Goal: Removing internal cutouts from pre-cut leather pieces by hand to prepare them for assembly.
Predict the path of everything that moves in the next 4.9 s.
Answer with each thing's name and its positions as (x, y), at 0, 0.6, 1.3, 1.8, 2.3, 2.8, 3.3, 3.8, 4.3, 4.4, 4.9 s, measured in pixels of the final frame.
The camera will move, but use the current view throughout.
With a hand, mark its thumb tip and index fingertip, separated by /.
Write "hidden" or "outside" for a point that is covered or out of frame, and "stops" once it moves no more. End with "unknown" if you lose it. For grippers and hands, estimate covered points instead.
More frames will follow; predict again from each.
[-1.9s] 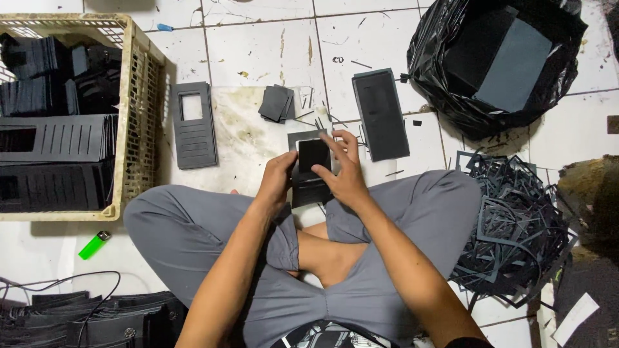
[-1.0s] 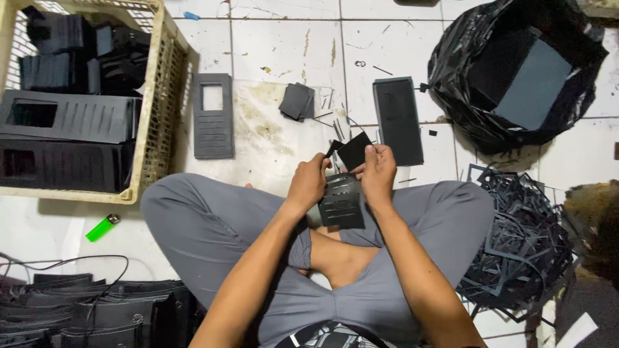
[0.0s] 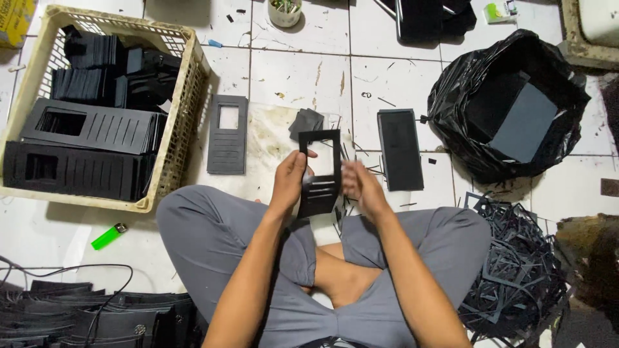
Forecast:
black slotted leather panel with window: (319, 174) (267, 169) (228, 137) stops
left hand: (301, 153)/(315, 156) (239, 151)/(245, 145) (284, 154)/(289, 149) (306, 165)/(314, 160) (338, 187)/(340, 184) (339, 195)/(340, 192) stops
right hand: (357, 160)/(341, 161) (292, 176)/(293, 156) (254, 157)/(253, 141) (282, 164)/(278, 151) (402, 178)/(421, 172) (404, 176)/(424, 170) (403, 176)/(428, 169) (402, 176)/(426, 168) stops

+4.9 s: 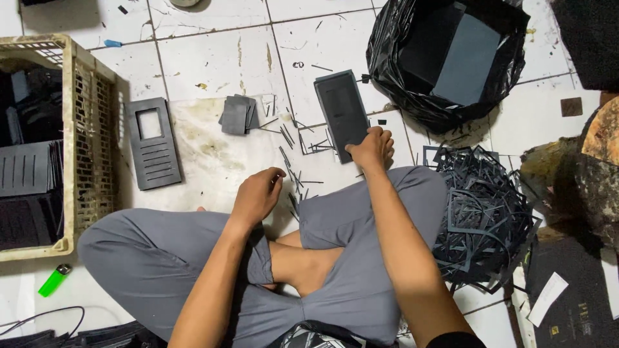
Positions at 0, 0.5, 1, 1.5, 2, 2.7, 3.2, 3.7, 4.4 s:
black slotted leather panel with window: (343, 115) (343, 115) (347, 118) (298, 154) (287, 193) (293, 199) (290, 195) (277, 215) (293, 168)
thin black leather border trim: hidden hidden hidden hidden hidden hidden (301, 152) (277, 165) (269, 169)
left hand: (279, 182)/(283, 178) (278, 181)/(283, 177) (279, 181)/(284, 177) (249, 153)/(266, 146) (286, 166)/(292, 168) (287, 168)/(281, 189) (276, 164)/(286, 161) (245, 158)/(255, 157) (291, 170)/(292, 179)
right hand: (349, 146)/(371, 132) (349, 146)/(369, 133) (361, 132)/(369, 129) (316, 168)/(327, 159) (312, 146)/(301, 162) (321, 148)/(306, 162) (318, 147)/(313, 145) (272, 189)/(288, 203) (312, 153)/(300, 153)

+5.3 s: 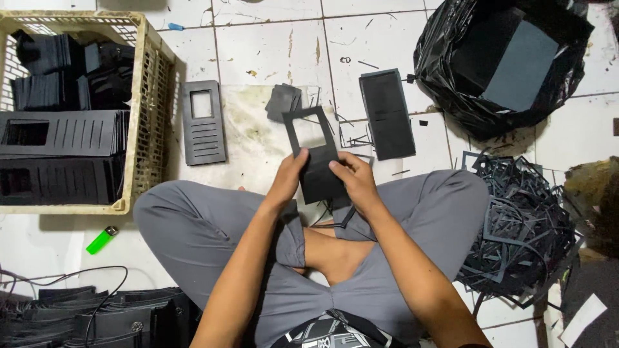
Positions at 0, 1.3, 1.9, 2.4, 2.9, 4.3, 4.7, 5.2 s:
left hand: (307, 149)/(315, 156) (322, 161)/(317, 161) (315, 155)/(314, 155) (324, 164)/(319, 167) (315, 154)/(312, 161) (320, 157)/(317, 162) (322, 160)/(320, 165) (315, 154)/(313, 161)

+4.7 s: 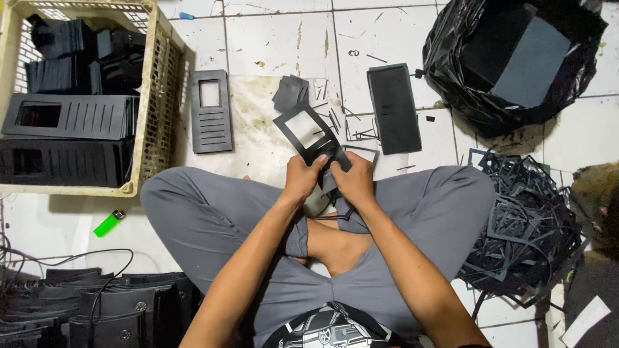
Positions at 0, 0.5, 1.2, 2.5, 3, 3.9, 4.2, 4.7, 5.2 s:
left hand: (326, 156)/(324, 161) (319, 151)/(318, 157) (331, 155)/(324, 162) (323, 155)/(318, 155) (326, 153)/(324, 153) (322, 150)/(321, 153) (325, 155)/(320, 157) (326, 155)/(323, 158) (319, 149)/(316, 147)
right hand: (335, 162)/(336, 164) (335, 162)/(333, 157) (338, 160)/(336, 159) (338, 160)/(335, 153) (345, 161)/(336, 152) (339, 157)/(340, 146) (346, 159)/(338, 149) (341, 156)/(337, 158) (336, 158)/(336, 165)

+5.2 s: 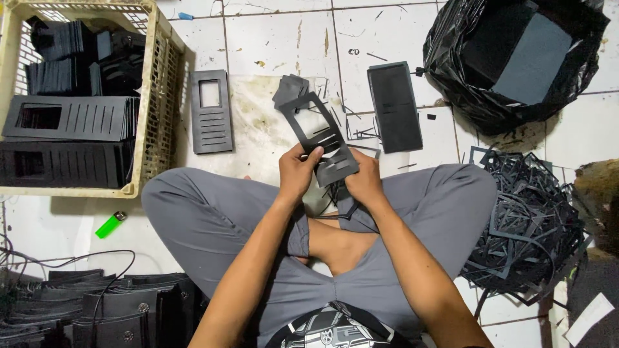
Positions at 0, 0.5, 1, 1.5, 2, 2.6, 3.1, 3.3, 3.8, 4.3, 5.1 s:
black slotted leather panel with window: (321, 139) (309, 132) (324, 146) (323, 146) (329, 147) (297, 139) (324, 139) (312, 132) (313, 129) (315, 129) (324, 136)
left hand: (322, 150)/(319, 148) (307, 139)/(305, 139) (324, 156)/(321, 156) (324, 156)/(320, 151) (327, 154)/(325, 151) (287, 140)/(291, 145) (322, 151)/(320, 143) (322, 149)/(315, 143) (332, 159)/(327, 158) (325, 155)/(319, 154) (316, 147)/(318, 151)
right hand: (339, 159)/(338, 166) (348, 164)/(340, 156) (336, 160)/(334, 152) (337, 158)/(331, 151) (340, 156)/(335, 148) (349, 153)/(343, 160) (344, 156)/(341, 144) (336, 165)/(335, 152) (344, 160)/(338, 153) (341, 163)/(338, 152) (351, 149)/(346, 145)

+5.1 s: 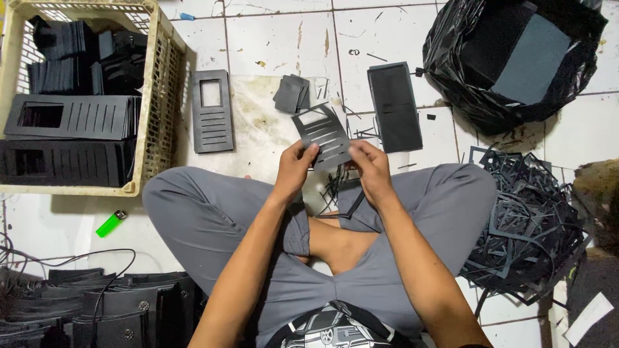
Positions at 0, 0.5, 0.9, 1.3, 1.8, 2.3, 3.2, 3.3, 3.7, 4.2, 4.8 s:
black slotted leather panel with window: (324, 135) (306, 127) (308, 135) (316, 137) (316, 139) (319, 141) (330, 132) (339, 115) (334, 128) (317, 132) (239, 123)
left hand: (316, 146)/(318, 150) (303, 143)/(308, 158) (313, 148)/(323, 152) (326, 148)/(327, 166) (321, 149)/(329, 158) (320, 145)/(327, 160) (306, 147)/(329, 135) (309, 146)/(335, 136) (312, 146)/(317, 143) (301, 149)/(305, 142) (215, 138)/(214, 126)
right hand: (351, 148)/(347, 143) (320, 176)/(317, 166) (331, 161)/(333, 148) (348, 146)/(345, 147) (358, 143)/(350, 145) (332, 162)/(340, 145) (324, 166)/(323, 159) (343, 155)/(337, 150) (342, 158)/(338, 152) (331, 156)/(333, 141) (264, 140)/(267, 128)

